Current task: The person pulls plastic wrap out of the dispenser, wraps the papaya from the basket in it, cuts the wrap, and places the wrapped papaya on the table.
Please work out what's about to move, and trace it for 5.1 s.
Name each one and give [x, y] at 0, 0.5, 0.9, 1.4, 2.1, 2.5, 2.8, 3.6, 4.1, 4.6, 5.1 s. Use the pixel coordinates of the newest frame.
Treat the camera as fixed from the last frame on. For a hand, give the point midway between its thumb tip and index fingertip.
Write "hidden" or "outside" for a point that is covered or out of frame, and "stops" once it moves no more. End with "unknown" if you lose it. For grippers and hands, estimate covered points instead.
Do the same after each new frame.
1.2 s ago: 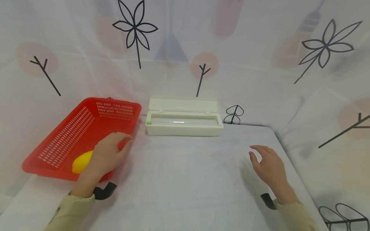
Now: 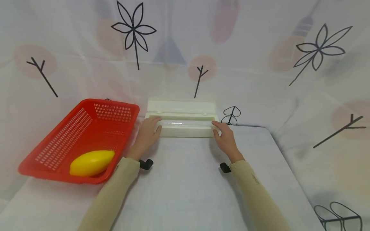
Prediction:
clear plastic wrap sheet: [183, 123] [183, 123] [182, 122] [182, 121] [183, 121] [184, 119] [184, 119] [185, 118] [188, 117] stops
left hand: [167, 122] [164, 121] [163, 118] [163, 117] [161, 115] [160, 112] [160, 111] [157, 106] [157, 102] [155, 100] [152, 98]
right hand: [219, 126] [212, 124] [212, 121] [212, 121] [217, 119] [219, 116] [220, 114] [226, 112] [230, 110] [235, 109] [239, 108]

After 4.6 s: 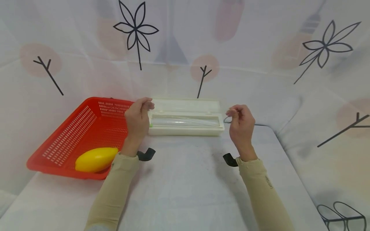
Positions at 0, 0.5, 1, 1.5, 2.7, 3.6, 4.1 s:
clear plastic wrap sheet: [187, 116] [188, 116] [188, 117] [189, 122] [187, 135] [184, 160] [184, 165]
left hand: [155, 100] [152, 99] [148, 100] [145, 110] [142, 137] [150, 187] [153, 202]
right hand: [236, 109] [241, 109] [245, 110] [250, 120] [252, 145] [228, 193] [221, 205]

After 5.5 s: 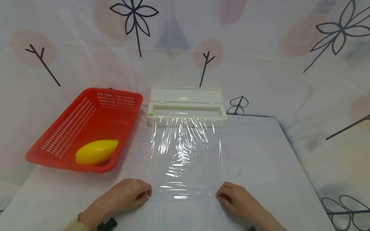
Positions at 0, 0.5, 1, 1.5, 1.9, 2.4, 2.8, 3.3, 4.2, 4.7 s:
yellow papaya: [96, 152] [96, 152] [96, 152] [96, 152] [96, 152] [96, 152] [96, 152] [95, 154] [95, 136] [103, 128]
left hand: [154, 200] [151, 200] [150, 195] [136, 176] [109, 138] [102, 129] [106, 139] [107, 150] [105, 131] [113, 124]

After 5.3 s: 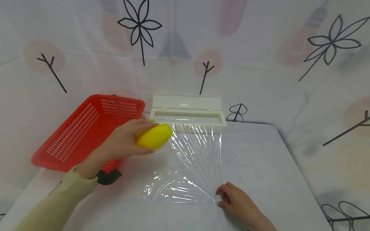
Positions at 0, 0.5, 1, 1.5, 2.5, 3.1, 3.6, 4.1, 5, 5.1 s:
yellow papaya: [154, 137] [186, 155] [193, 158] [195, 160] [191, 167] [191, 166] stops
clear plastic wrap sheet: [186, 165] [189, 171] [189, 173] [190, 173] [188, 174] [187, 174] [187, 172] [186, 171] [187, 163] [187, 160]
left hand: [161, 140] [192, 156] [199, 159] [198, 160] [187, 165] [184, 167] [163, 197] [155, 202] [156, 179] [156, 176]
right hand: [224, 202] [223, 202] [223, 202] [223, 202] [225, 202] [221, 207] [224, 206] [224, 206] [228, 188] [229, 184]

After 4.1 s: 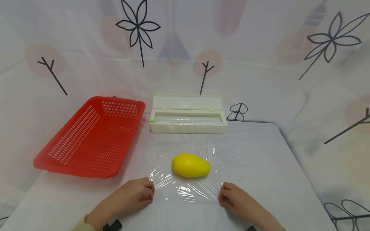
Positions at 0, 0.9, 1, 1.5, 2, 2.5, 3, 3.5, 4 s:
clear plastic wrap sheet: [187, 172] [188, 163] [188, 161] [189, 156] stops
left hand: [156, 203] [157, 180] [157, 177] [160, 165] [163, 156] [165, 157] [186, 174] [188, 169] [189, 166]
right hand: [226, 206] [229, 188] [231, 184] [229, 169] [225, 166] [223, 167] [222, 167] [228, 164] [212, 167]

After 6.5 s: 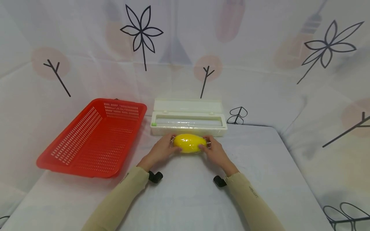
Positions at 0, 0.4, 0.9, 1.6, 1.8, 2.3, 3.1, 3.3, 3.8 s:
left hand: [185, 143] [186, 141] [183, 142] [173, 133] [167, 128] [162, 124] stops
right hand: [206, 142] [206, 140] [206, 141] [207, 140] [205, 139] [197, 132] [178, 123] [175, 122] [168, 122]

